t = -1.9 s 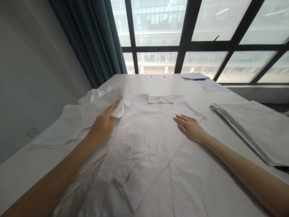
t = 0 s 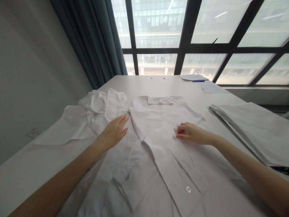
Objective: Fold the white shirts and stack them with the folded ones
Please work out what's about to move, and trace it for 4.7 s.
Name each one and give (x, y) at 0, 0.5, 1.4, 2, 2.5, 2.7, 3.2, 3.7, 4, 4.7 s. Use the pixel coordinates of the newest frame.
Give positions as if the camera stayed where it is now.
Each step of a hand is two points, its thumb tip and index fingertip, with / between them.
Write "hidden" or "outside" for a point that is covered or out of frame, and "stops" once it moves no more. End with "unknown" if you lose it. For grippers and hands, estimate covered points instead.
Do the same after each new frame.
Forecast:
left hand: (126, 128)/(128, 118) (127, 122)/(125, 113) (124, 112)/(126, 111) (120, 113)/(125, 111) (134, 105)/(133, 105) (132, 104)/(133, 104) (134, 105)/(136, 104) (136, 111)/(137, 108) (139, 113)/(142, 112) (165, 139)/(165, 124)
right hand: (176, 136)/(179, 138) (190, 130)/(196, 136) unknown

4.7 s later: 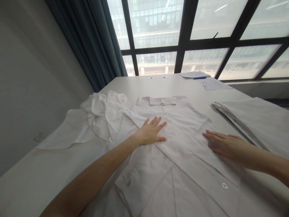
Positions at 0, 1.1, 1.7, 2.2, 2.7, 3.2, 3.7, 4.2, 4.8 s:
left hand: (167, 140)/(166, 123) (154, 126)/(152, 116) (127, 109)/(128, 111) (128, 112)/(127, 113) (128, 111)/(130, 110) (149, 115)/(145, 108) (149, 106)/(143, 101) (147, 103)/(142, 99) (166, 130)/(163, 119)

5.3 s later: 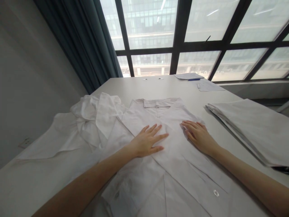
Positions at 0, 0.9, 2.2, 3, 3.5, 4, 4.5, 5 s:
left hand: (164, 149)/(168, 135) (157, 140)/(158, 126) (146, 117)/(142, 109) (146, 116)/(145, 112) (149, 117)/(141, 108) (146, 116)/(138, 104) (145, 113)/(137, 102) (144, 110)/(137, 105)
right hand: (186, 131)/(180, 126) (186, 145)/(194, 149) unknown

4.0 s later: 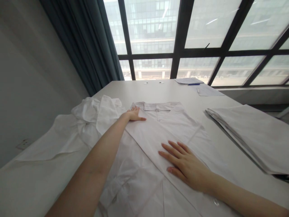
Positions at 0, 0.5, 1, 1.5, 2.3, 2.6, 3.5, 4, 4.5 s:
left hand: (146, 119)/(139, 107) (145, 116)/(137, 105) (144, 113)/(138, 108) (151, 138)/(146, 123) (143, 132)/(143, 123) (145, 145)/(148, 133) (150, 156)/(156, 154) (151, 153)/(154, 153) (151, 152)/(153, 152)

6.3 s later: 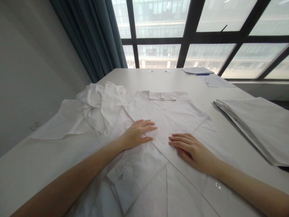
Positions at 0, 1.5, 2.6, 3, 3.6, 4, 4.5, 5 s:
left hand: (153, 138)/(157, 130) (131, 114)/(131, 108) (135, 116)/(138, 110) (148, 134)/(152, 123) (148, 132)/(152, 121) (149, 135)/(150, 119) (154, 144)/(161, 133) (158, 156)/(168, 143)
right hand: (179, 150)/(168, 145) (187, 135)/(183, 127) (194, 144)/(195, 139) (191, 178)/(190, 180) (181, 161)/(185, 168) (176, 157)/(163, 151) (178, 164)/(163, 161) (185, 167)/(171, 168)

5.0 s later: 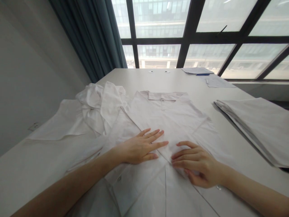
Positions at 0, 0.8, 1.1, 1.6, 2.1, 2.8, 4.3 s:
pinkish-white long-sleeved shirt: (154, 151) (155, 151) (155, 151) (155, 151) (155, 151) (154, 152) (159, 144)
left hand: (158, 157)/(168, 144) (164, 179)/(178, 171) (161, 156)/(171, 148) (155, 142)/(159, 129) (152, 137)/(159, 129) (148, 139)/(155, 128) (142, 97)/(137, 91)
right hand: (186, 169)/(172, 169) (181, 143)/(176, 130) (181, 143)/(176, 129) (180, 142)/(176, 130) (180, 143)/(176, 131) (184, 143)/(177, 131) (185, 94)/(186, 93)

